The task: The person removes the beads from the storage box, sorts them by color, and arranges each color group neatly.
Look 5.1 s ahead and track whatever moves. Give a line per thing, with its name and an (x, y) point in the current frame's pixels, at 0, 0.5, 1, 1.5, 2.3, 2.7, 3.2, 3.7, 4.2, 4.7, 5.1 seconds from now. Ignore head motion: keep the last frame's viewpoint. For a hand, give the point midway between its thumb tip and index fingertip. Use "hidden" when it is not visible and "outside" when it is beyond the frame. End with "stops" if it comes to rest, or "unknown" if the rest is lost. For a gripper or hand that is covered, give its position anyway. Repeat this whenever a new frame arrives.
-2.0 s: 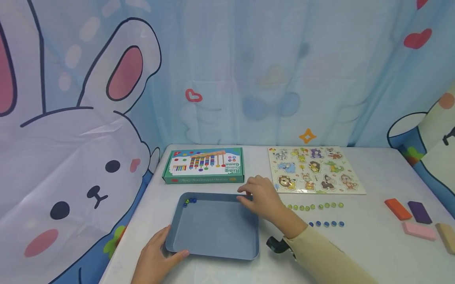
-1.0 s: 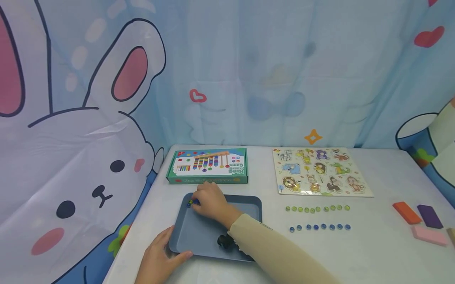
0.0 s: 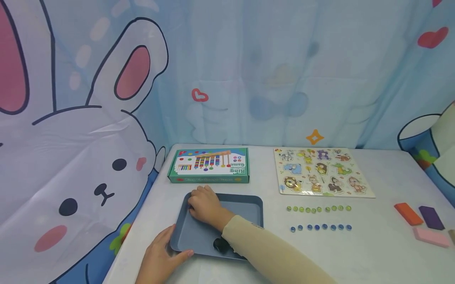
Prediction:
blue glass bead: hidden hidden (221, 191) (257, 189) (319, 199) (345, 210) (359, 224) (356, 228) stops
right hand: (197, 208) (203, 201) (227, 192) (264, 190) (327, 200) (353, 212) (366, 225) (364, 230) (366, 226) (351, 211) (303, 194)

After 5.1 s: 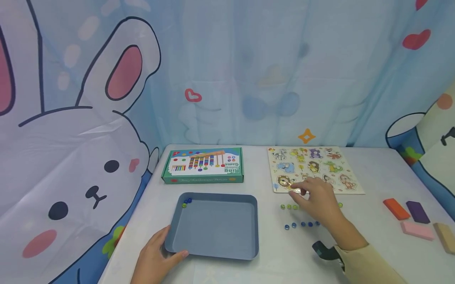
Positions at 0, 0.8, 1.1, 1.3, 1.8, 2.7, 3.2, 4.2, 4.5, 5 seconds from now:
green glass bead: (184, 205) (184, 205) (184, 205) (184, 205) (185, 203) (186, 199) (200, 190) (280, 172) (302, 175) (336, 186)
right hand: (297, 192) (223, 185) (204, 192) (197, 197) (190, 205) (193, 201) (207, 190) (287, 173) (310, 177) (344, 188)

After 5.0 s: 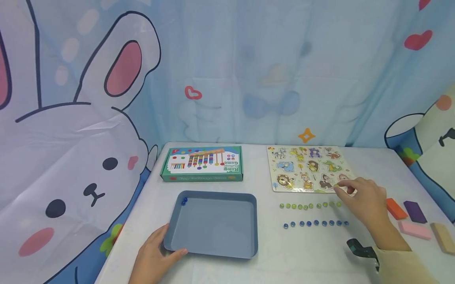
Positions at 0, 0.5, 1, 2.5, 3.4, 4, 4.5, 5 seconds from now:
green glass bead: (336, 185) (346, 200) (346, 203) stops
right hand: (343, 188) (354, 201) (352, 206) (264, 176) (198, 195) (190, 202) (189, 206) (191, 200)

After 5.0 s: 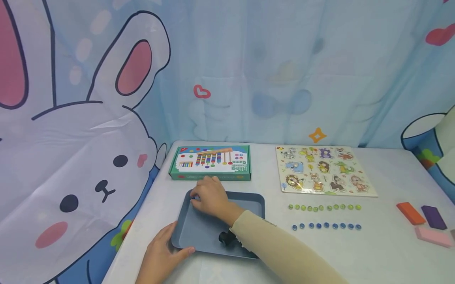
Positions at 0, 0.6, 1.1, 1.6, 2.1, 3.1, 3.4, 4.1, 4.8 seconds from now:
blue glass bead: (192, 198) (220, 187) (258, 179) (306, 183) (353, 202) (367, 227) stops
right hand: (199, 199) (226, 187) (265, 180) (314, 185) (359, 204) (374, 229) (378, 223) (330, 197) (254, 186)

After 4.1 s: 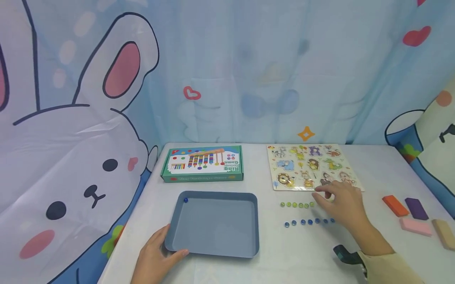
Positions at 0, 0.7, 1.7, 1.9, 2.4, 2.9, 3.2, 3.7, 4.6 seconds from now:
blue glass bead: (186, 200) (186, 200) (186, 200) (186, 200) (186, 198) (187, 197) (188, 197) (215, 185) (318, 184)
right hand: (320, 193) (246, 185) (195, 200) (194, 200) (194, 202) (191, 203) (195, 197) (221, 186) (325, 186)

